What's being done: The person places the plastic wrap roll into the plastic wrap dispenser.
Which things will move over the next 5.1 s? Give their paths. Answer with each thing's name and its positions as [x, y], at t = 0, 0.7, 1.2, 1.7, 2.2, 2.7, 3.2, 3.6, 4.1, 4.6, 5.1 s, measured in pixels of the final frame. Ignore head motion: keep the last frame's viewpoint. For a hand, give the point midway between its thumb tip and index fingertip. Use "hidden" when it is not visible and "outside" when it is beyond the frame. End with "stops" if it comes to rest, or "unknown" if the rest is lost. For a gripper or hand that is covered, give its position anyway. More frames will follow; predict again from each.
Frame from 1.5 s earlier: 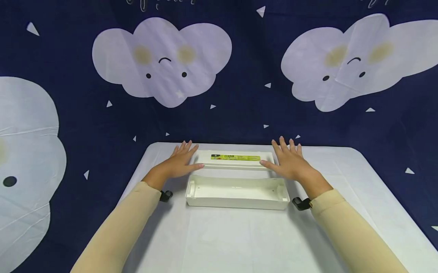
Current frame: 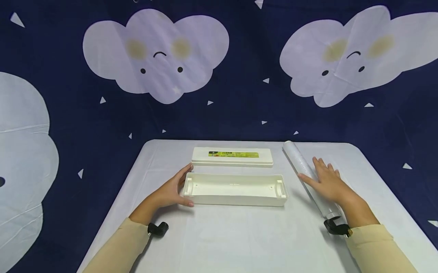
plastic wrap roll: [309, 177] [309, 177] [308, 176] [307, 176] [308, 176] [308, 176] [308, 176] [308, 174] [304, 169] [293, 166] [284, 167]
right hand: [309, 166] [314, 176] [310, 179] [310, 179] [311, 179] [311, 179] [312, 178] [312, 177] [308, 170] [298, 168] [289, 170]

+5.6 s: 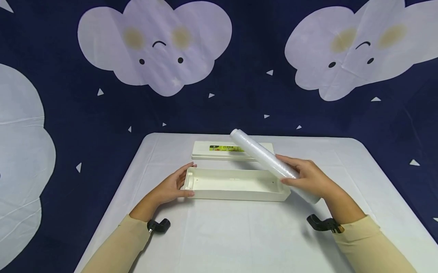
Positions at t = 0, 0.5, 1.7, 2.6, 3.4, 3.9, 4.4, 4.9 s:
plastic wrap roll: [275, 165] [261, 170] [246, 179] [240, 181] stops
right hand: [279, 169] [267, 173] [255, 181] [248, 184] stops

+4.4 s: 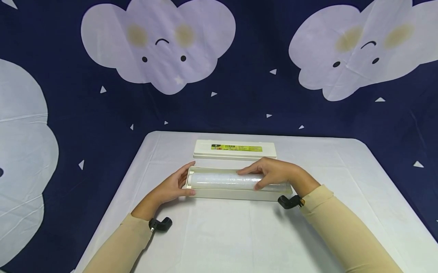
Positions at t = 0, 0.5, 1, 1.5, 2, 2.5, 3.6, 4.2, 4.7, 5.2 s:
right hand: [247, 183] [247, 183] [247, 183] [247, 183] [247, 183] [247, 182] [249, 180] [256, 179] [266, 173] [273, 172]

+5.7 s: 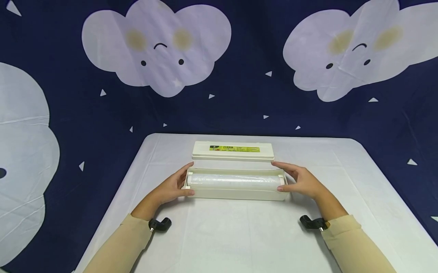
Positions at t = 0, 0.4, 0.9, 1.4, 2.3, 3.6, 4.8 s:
left hand: [194, 178] [194, 178] [194, 178] [194, 178] [187, 165] [200, 149] [203, 150]

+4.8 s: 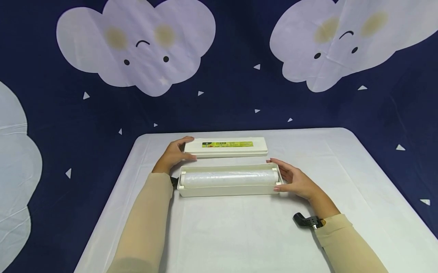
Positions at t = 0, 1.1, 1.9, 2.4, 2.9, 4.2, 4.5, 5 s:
white dispenser lid with green label: [226, 146] [226, 146] [223, 143] [223, 143] [225, 146] [228, 157] [229, 158] [229, 163]
left hand: [195, 148] [192, 149] [188, 149] [186, 148] [186, 150] [186, 160] [186, 162] [186, 166]

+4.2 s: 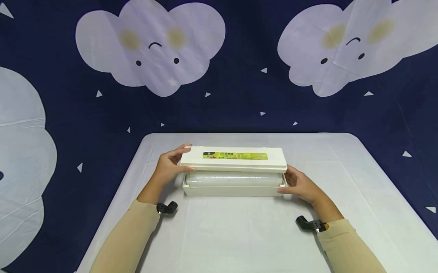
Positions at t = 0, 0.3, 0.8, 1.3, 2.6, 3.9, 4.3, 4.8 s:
white dispenser lid with green label: [234, 157] [235, 159] [234, 163] [234, 165] [236, 170] stops
left hand: [192, 159] [192, 161] [192, 165] [192, 167] [193, 176] stops
right hand: [278, 178] [278, 178] [278, 176] [283, 171] [281, 172] stops

